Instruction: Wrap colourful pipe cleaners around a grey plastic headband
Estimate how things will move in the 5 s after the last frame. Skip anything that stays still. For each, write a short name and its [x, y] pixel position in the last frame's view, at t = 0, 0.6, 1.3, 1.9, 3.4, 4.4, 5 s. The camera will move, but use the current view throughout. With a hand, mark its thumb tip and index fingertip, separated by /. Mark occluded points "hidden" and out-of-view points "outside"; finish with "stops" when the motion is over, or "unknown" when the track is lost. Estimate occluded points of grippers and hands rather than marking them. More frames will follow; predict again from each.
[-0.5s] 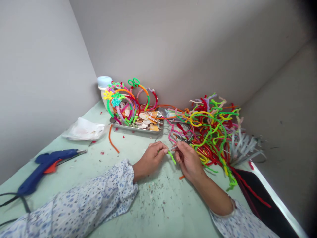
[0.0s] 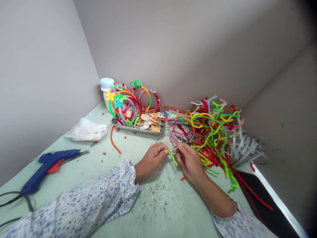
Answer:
short lime green pipe cleaner: [172, 157] [172, 157] [169, 153] [170, 152] [167, 152] stops

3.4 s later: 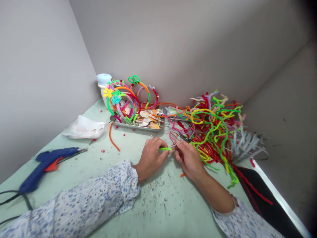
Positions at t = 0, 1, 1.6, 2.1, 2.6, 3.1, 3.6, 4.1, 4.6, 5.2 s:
left hand: [171, 150]/[167, 151] [171, 151]/[167, 153] [171, 151]/[167, 154] [170, 151]/[167, 154] [169, 150]/[167, 153] [169, 149]/[167, 153] [169, 149]/[167, 152] [168, 148]/[167, 153] [169, 150]/[168, 148] [169, 149]/[172, 148]

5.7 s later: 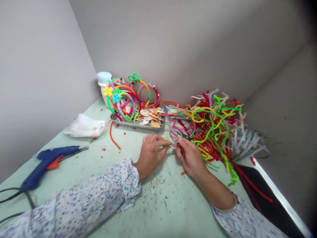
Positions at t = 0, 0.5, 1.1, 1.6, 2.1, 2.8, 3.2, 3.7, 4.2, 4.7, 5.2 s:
short lime green pipe cleaner: [167, 144] [166, 146] [166, 143] [165, 146] [165, 146] [166, 146] [166, 147] [167, 147] [169, 151] stops
left hand: [169, 146]/[172, 144] [169, 146]/[172, 143] [169, 146]/[170, 141] [169, 146]/[170, 143] [169, 147]/[169, 147] [169, 147]/[169, 147] [169, 148]/[169, 149] [170, 148]/[169, 149] [169, 146]/[169, 151] stops

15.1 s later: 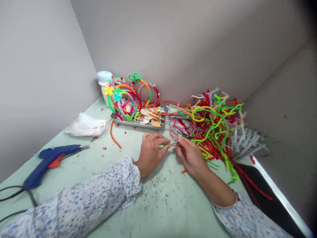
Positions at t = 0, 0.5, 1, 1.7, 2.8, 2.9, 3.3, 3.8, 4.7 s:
short lime green pipe cleaner: [166, 143] [166, 144] [168, 146] [167, 146] [170, 149] stops
left hand: [170, 145]/[171, 142] [170, 145]/[171, 143] [169, 145]/[170, 145] [169, 146]/[168, 145] [168, 144]/[170, 147] [168, 144]/[170, 147] stops

